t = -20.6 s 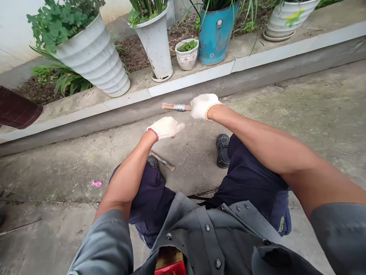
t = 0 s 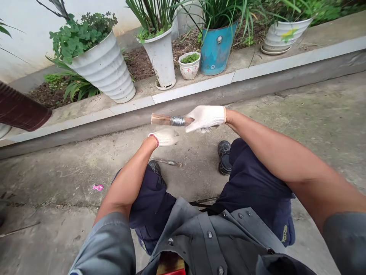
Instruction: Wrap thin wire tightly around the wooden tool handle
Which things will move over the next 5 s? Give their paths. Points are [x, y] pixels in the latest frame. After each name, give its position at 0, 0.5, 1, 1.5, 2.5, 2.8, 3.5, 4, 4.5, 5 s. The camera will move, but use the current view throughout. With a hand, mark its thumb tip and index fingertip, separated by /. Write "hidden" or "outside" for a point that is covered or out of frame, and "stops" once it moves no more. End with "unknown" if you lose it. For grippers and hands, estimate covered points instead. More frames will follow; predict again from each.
wooden handle with silver wire coil: [175, 121] [187, 133] [175, 114] [181, 150] [176, 120] [179, 144] [175, 115] [181, 149] [185, 126] [177, 110]
left hand: [181, 141]/[175, 145] [184, 133]/[175, 143] [181, 139]/[175, 145] [179, 130]/[174, 137] [183, 145]/[178, 150] unknown
right hand: [186, 135]/[193, 131] [199, 138]/[198, 134] [185, 130]/[192, 127] [197, 154]/[201, 148] [187, 132]/[192, 129] [193, 152]/[197, 145] [186, 126]/[192, 124] [198, 155]/[202, 147] [194, 128]/[195, 124] [186, 122]/[194, 119]

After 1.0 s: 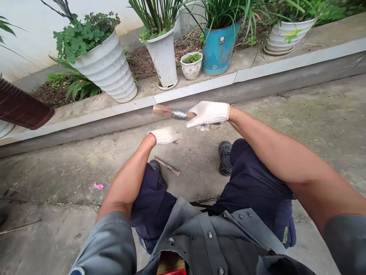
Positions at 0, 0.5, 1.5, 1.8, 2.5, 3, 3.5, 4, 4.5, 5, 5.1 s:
wooden handle with silver wire coil: [177, 114] [181, 149] [177, 120] [180, 144] [176, 115] [182, 149] [186, 126] [178, 110] [185, 148] [176, 121] [175, 115]
left hand: [182, 138]/[176, 145] [180, 130]/[175, 137] [184, 144]/[179, 149] unknown
right hand: [186, 130]/[193, 127] [198, 154]/[202, 148] [188, 132]/[194, 129] [194, 152]/[198, 145] [187, 125]/[193, 124] [199, 155]/[202, 147] [195, 128]/[197, 124] [188, 122]/[195, 119] [201, 149]/[203, 144] [188, 128]/[193, 125] [184, 127]/[191, 124]

